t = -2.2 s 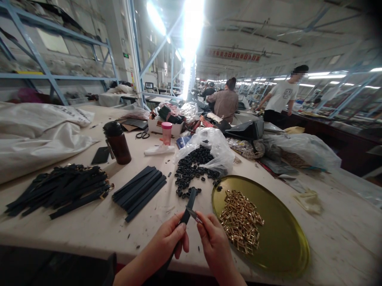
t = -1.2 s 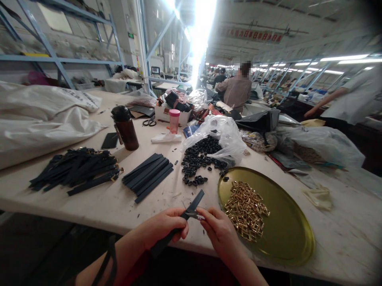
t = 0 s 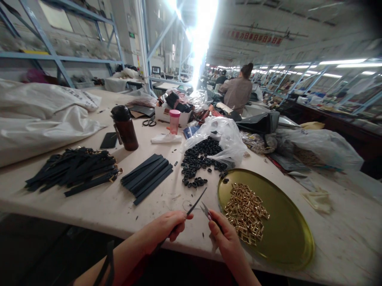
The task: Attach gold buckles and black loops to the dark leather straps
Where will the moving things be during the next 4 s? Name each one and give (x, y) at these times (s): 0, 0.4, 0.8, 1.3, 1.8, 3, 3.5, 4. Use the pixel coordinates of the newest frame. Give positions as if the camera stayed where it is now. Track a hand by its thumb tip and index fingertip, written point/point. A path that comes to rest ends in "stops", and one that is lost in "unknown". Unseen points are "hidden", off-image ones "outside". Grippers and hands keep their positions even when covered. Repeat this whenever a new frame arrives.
dark leather strap: (184, 218) (187, 215) (184, 220) (184, 221) (189, 223) hidden (166, 208) (164, 210)
thread snips: (208, 214) (209, 215) (204, 217) (204, 218) (203, 216) (335, 218) (320, 211) (334, 236)
left hand: (187, 216)/(192, 224) (191, 219)/(195, 219) (189, 221)/(193, 219) (190, 220)/(195, 219) (197, 222)/(200, 220) unknown
right hand: (211, 223)/(207, 213) (212, 224)/(209, 212) (209, 227)/(206, 214) (207, 227)/(203, 214) (206, 224)/(201, 214) (332, 220)/(327, 217) (311, 212)/(316, 205) (197, 207)/(196, 209)

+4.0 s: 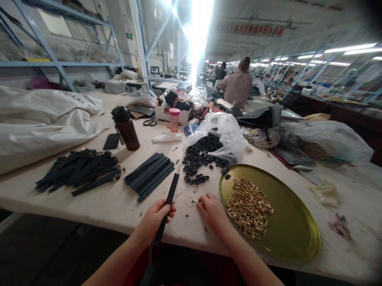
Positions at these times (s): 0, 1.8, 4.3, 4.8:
dark leather strap: (167, 206) (161, 202) (163, 189) (172, 225)
left hand: (173, 204)/(175, 204) (213, 285)/(218, 269) (166, 188)/(167, 187) (181, 214)/(185, 208)
right hand: (200, 203)/(199, 204) (203, 258)/(200, 249) (251, 219)/(248, 211) (195, 181)/(194, 180)

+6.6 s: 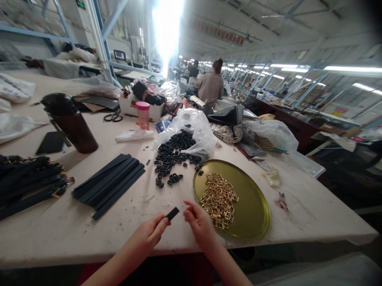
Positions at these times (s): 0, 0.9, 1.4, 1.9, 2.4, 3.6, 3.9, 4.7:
dark leather strap: (160, 224) (165, 224) (162, 230) (158, 235) (160, 236) (158, 238) (158, 243) (146, 216)
gold buckle: hidden (181, 208) (169, 223) (167, 225) (164, 229) (164, 229) (164, 234) hidden
left hand: (170, 218)/(170, 224) (175, 216)/(176, 227) (175, 226)/(171, 233) (170, 229)/(168, 239) (171, 230)/(170, 240) (167, 231)/(164, 244) (167, 237)/(162, 250) (154, 210)/(155, 216)
right hand: (187, 210)/(185, 201) (181, 215)/(183, 216) (170, 223)/(172, 224) (171, 226)/(172, 227) (174, 222)/(174, 229) (166, 235)/(166, 230) (168, 231)/(171, 236) (169, 185)/(166, 186)

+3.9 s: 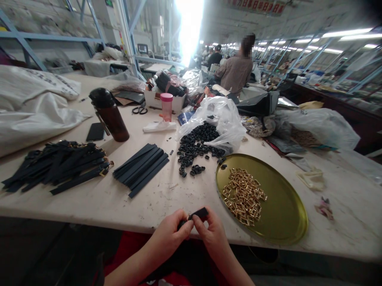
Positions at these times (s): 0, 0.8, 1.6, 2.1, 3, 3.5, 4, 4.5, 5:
dark leather strap: (184, 224) (172, 199) (177, 208) (176, 213) (182, 220) (185, 226) (175, 202) (177, 200) (175, 199)
black loop: hidden hidden (178, 206) (175, 213) hidden hidden hidden hidden (187, 198)
gold buckle: (189, 218) hidden (181, 202) (182, 209) (199, 220) (200, 222) (198, 213) (197, 205) (196, 198)
black loop: hidden (193, 167) (190, 200) (187, 213) (195, 218) hidden hidden hidden (193, 198)
dark leather strap: hidden hidden hidden hidden hidden hidden (146, 175) (165, 201) (171, 213)
left hand: (192, 220)/(188, 231) (179, 195)/(179, 201) (186, 207)/(188, 207) (184, 212)/(183, 206) (188, 226)/(190, 221) (187, 231)/(193, 215) (153, 177)/(153, 175) (166, 200)/(167, 201) (176, 191)/(177, 193)
right hand: (193, 216)/(196, 220) (191, 174)/(188, 175) (189, 200)/(188, 198) (190, 207)/(187, 211) (189, 217)/(189, 218) (193, 219)/(184, 218) (189, 198)/(188, 198) (192, 199)/(190, 195) (183, 218)/(181, 235)

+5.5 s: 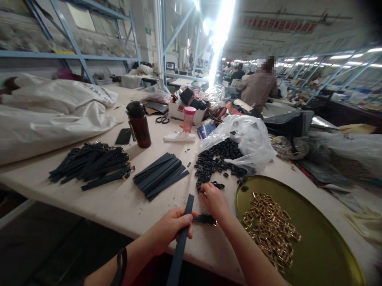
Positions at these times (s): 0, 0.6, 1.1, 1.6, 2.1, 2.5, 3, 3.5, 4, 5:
dark leather strap: (182, 238) (177, 249) (177, 251) (180, 240) (184, 263) (195, 247) (205, 236) (204, 233) (203, 224) (199, 237)
black loop: (199, 189) (200, 191) (199, 193) (206, 211) (208, 225) (207, 237) hidden hidden hidden hidden
gold buckle: hidden hidden hidden hidden hidden hidden hidden (250, 212) (222, 221) (215, 229)
left hand: (195, 216)/(198, 217) (190, 218)/(197, 219) (189, 219)/(198, 219) (192, 215)/(194, 225) (199, 229)/(201, 239) (205, 240)/(204, 254) (210, 234)/(207, 224) (215, 234)/(208, 239) (221, 224)/(216, 228) (211, 238)/(210, 245)
right hand: (202, 193)/(200, 192) (200, 194)/(199, 194) (201, 195)/(201, 198) (207, 210)/(204, 206) (210, 222)/(205, 220) (207, 234)/(204, 231) (208, 233)/(216, 208) (256, 212)/(253, 213) (222, 226)/(218, 222) (216, 229)/(214, 226)

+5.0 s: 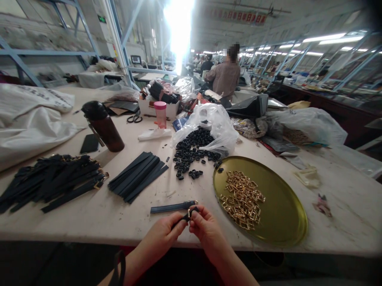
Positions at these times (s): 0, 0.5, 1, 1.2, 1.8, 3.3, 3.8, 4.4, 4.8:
gold buckle: (192, 213) (185, 220) (182, 221) (182, 222) (181, 214) hidden hidden (185, 223) (200, 219)
left hand: (188, 221)/(190, 228) (187, 223)/(185, 233) (186, 224)/(185, 233) (187, 224)/(185, 235) (185, 220)/(180, 221) unknown
right hand: (192, 212)/(191, 211) (189, 216)/(186, 218) (187, 219)/(188, 224) (189, 219)/(188, 224) (185, 215)/(187, 222) unknown

